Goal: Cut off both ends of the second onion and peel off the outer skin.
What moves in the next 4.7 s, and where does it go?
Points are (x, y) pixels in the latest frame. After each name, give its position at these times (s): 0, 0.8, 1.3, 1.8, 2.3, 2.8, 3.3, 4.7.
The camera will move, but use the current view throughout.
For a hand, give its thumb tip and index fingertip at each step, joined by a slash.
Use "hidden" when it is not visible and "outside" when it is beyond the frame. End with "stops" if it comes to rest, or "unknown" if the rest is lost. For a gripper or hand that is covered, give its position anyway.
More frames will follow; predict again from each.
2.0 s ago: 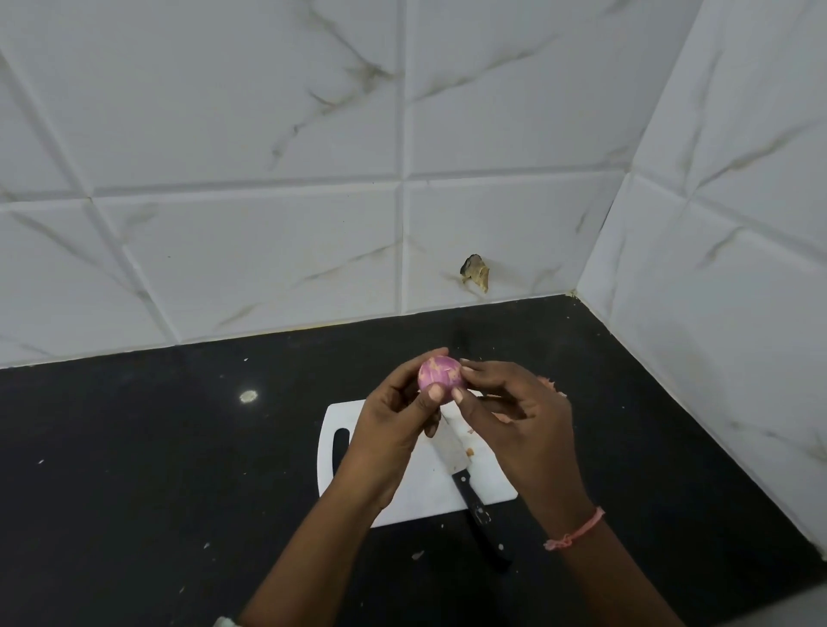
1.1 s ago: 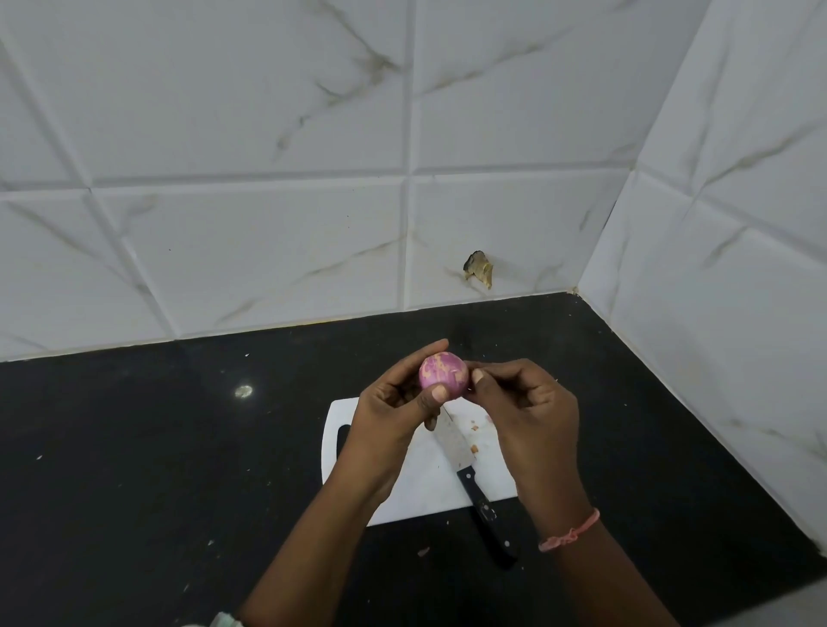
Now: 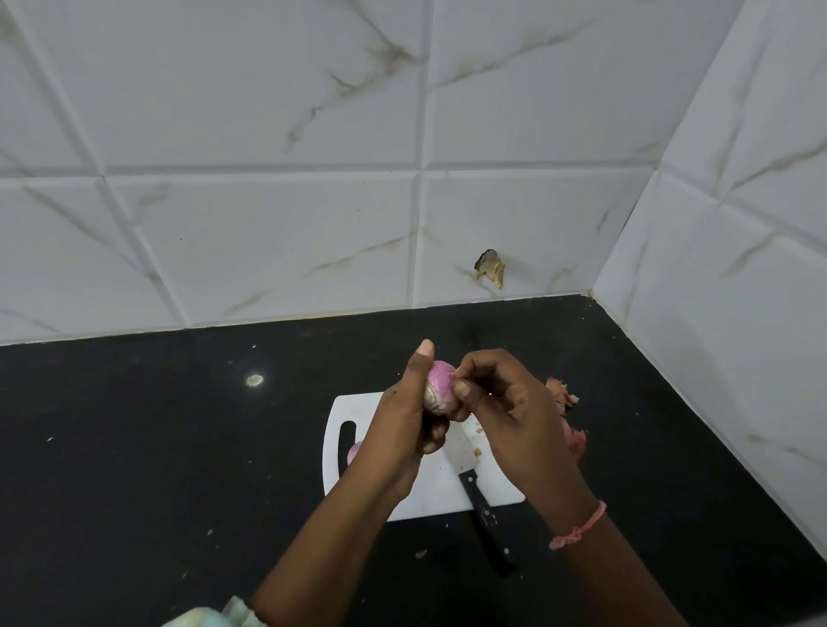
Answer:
small red onion: (441, 388) (436, 393) (435, 393) (435, 388) (437, 381) (431, 376) (415, 372) (421, 429)
black-handled kitchen knife: (468, 476) (468, 476) (468, 476) (468, 476) (468, 476) (468, 476) hidden (449, 442)
left hand: (431, 342)/(465, 395) (428, 349)/(456, 395) (423, 352)/(449, 414) (424, 362)/(464, 371) (432, 376)/(455, 361) (420, 370)/(441, 351) (386, 356)/(439, 372) (427, 427)/(433, 420)
right hand: (455, 382)/(455, 377) (455, 389)/(454, 384) (459, 387)/(451, 394) (511, 385)/(494, 397) (446, 390)/(450, 364) (450, 381)/(449, 378) (435, 446)/(445, 429) (452, 435)/(453, 460)

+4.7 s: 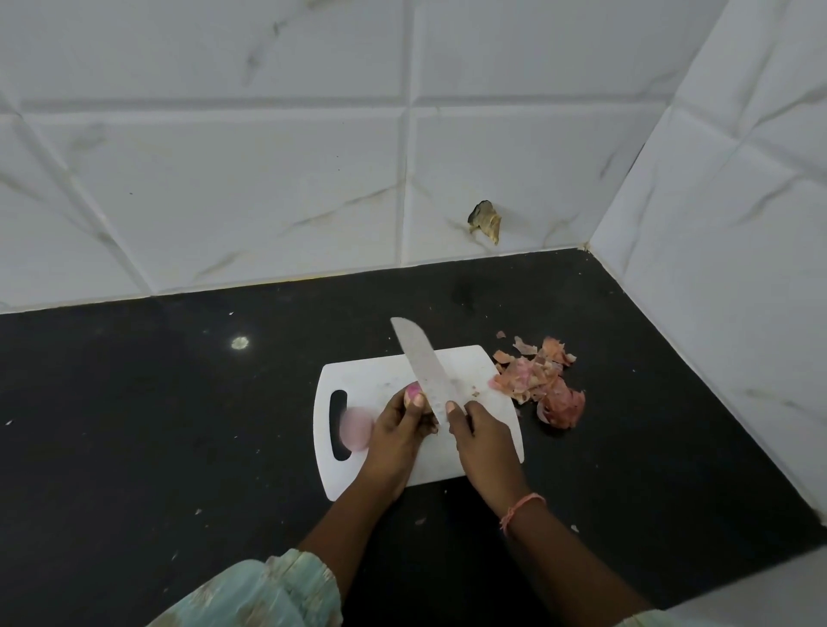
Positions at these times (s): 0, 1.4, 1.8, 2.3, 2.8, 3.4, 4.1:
black-handled kitchen knife: (447, 411) (432, 412) (437, 410) (466, 406) (462, 407) (455, 402) (467, 394)
left hand: (423, 396)/(429, 387) (403, 384)/(428, 393) (410, 387)/(432, 397) (428, 403)/(431, 385) (430, 401)/(432, 385) (441, 414)/(431, 398) (442, 406)/(427, 395)
right hand: (450, 402)/(451, 427) (426, 422)/(435, 415) (430, 412)/(437, 407) (460, 405)/(464, 412) (462, 410)/(468, 422) (456, 409)/(463, 422) (448, 387)/(476, 418)

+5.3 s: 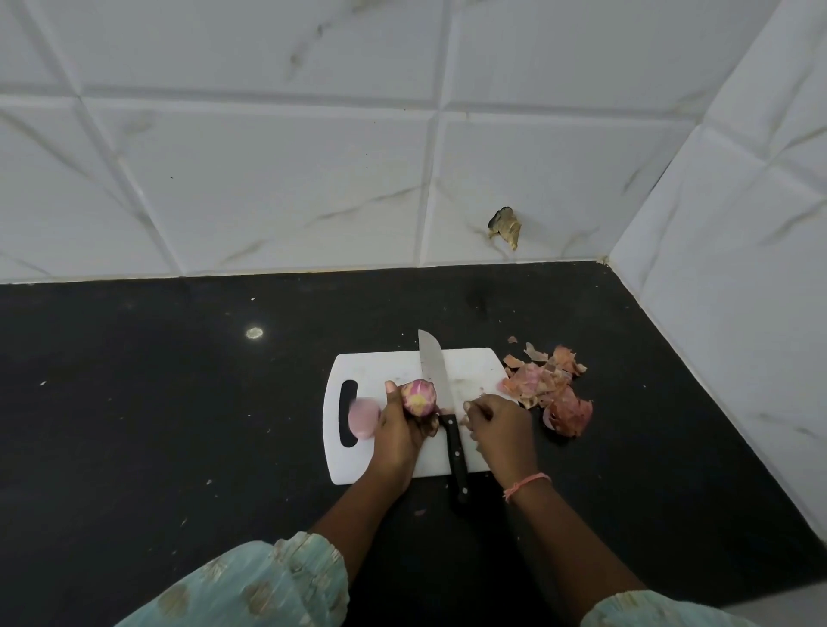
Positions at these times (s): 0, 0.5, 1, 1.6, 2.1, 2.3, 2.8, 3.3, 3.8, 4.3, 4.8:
small red onion: (419, 397) (424, 403) (447, 394) (458, 373) (456, 376) (454, 375) (451, 385) (457, 366) (460, 371) (456, 371) (457, 364)
left hand: (389, 381)/(431, 393) (396, 384)/(443, 418) (435, 360)/(448, 410) (454, 335)/(456, 375) (457, 342)/(442, 389) (452, 334)/(451, 393) (450, 350)/(442, 403) (441, 341)/(472, 364) (455, 352)/(469, 363) (445, 354)/(480, 369) (456, 359)/(471, 361)
right hand: (468, 408)/(466, 419) (469, 419)/(467, 419) (459, 396)/(453, 371) (477, 367)/(471, 350) (486, 366)/(480, 359) (477, 365)/(473, 354) (470, 373)/(467, 370) (484, 355)/(483, 350) (478, 361)/(476, 360) (487, 358)/(478, 354) (481, 359)/(481, 353)

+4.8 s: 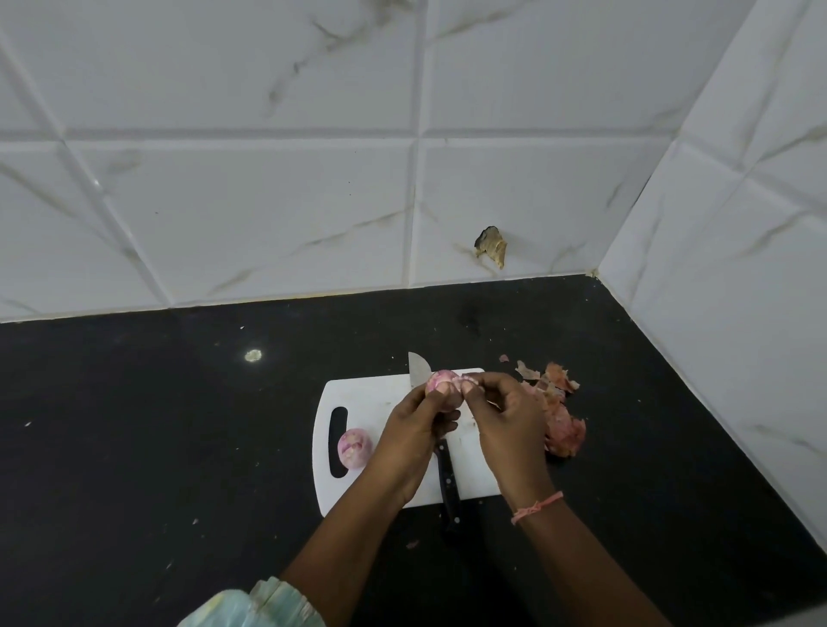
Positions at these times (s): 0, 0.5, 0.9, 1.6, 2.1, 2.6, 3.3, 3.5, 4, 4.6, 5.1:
small red onion: (445, 389) (438, 388) (438, 386) (450, 385) (446, 380) (447, 386) (441, 391) (442, 390) (433, 378) (430, 381) (404, 384)
left hand: (442, 385)/(458, 385) (428, 387)/(452, 383) (434, 380)/(447, 372) (462, 395)/(452, 360) (453, 391)/(451, 370) (436, 383)/(471, 387) (443, 371)/(460, 382) (426, 375)/(471, 383) (414, 366)/(453, 375) (417, 376)/(461, 373) (390, 379)/(421, 354)
right hand: (468, 384)/(467, 377) (489, 375)/(479, 372) (508, 403)/(518, 388) (471, 387)/(471, 379) (469, 386)/(468, 364) (452, 387)/(456, 363) (471, 377)/(462, 370) (480, 368)/(471, 361) (540, 398)/(521, 382) (436, 396)/(442, 368) (419, 400)/(438, 350)

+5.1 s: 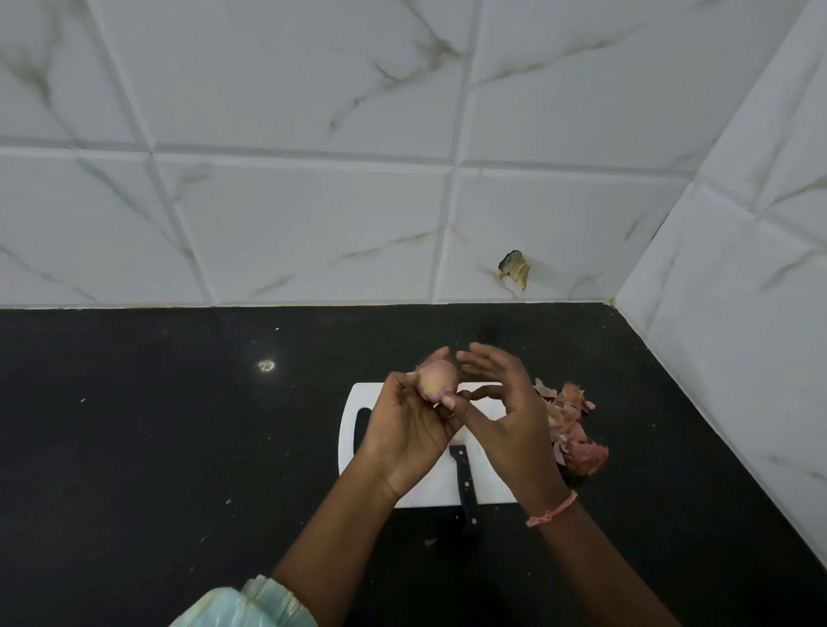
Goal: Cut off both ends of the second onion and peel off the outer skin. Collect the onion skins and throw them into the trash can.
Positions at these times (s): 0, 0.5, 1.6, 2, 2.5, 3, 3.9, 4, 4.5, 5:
small red onion: (437, 380) (449, 374) (451, 385) (413, 384) (404, 412) (396, 413) stops
black-handled kitchen knife: (457, 447) (457, 447) (457, 447) (457, 447) (460, 434) (469, 430) (488, 414) (483, 412) (444, 396) (437, 396)
left hand: (422, 377)/(451, 356) (462, 387)/(449, 340) (441, 367)/(465, 385) (415, 373)/(420, 370) (413, 431)/(406, 395) (421, 425)/(390, 386) (480, 438)/(483, 442) (477, 434)/(472, 448) (438, 426)/(430, 427) (438, 429)/(435, 428)
right hand: (450, 396)/(470, 351) (459, 401)/(482, 344) (462, 385)/(459, 372) (515, 408)/(500, 417) (444, 457)/(467, 457) (459, 445)/(474, 453) (487, 403)/(467, 416) (502, 404)/(486, 416) (452, 467)/(445, 438) (449, 436)/(445, 398)

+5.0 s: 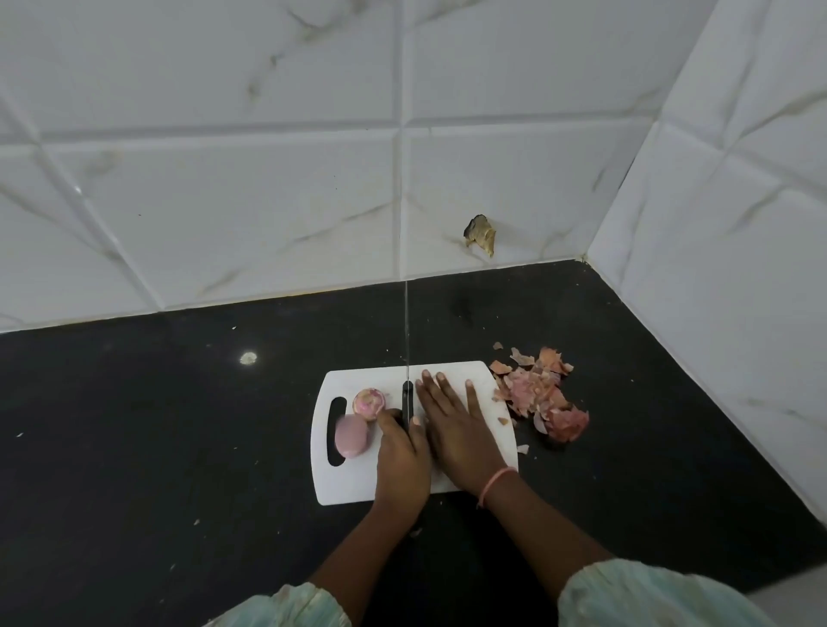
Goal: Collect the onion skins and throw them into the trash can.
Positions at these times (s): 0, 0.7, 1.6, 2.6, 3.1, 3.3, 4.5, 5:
black-handled kitchen knife: (407, 384) (420, 404) (432, 417) (432, 417) (432, 417) hidden hidden hidden
pile of onion skins: (540, 392) (540, 392) (548, 397) (647, 462) outside outside outside outside
left hand: (413, 416)/(410, 416) (425, 430)/(420, 421) (528, 421)/(538, 368) (637, 471)/(639, 459) outside outside outside outside
right hand: (426, 421)/(418, 381) (484, 434)/(492, 415) (544, 439)/(550, 377) (640, 448)/(651, 458) outside outside outside outside

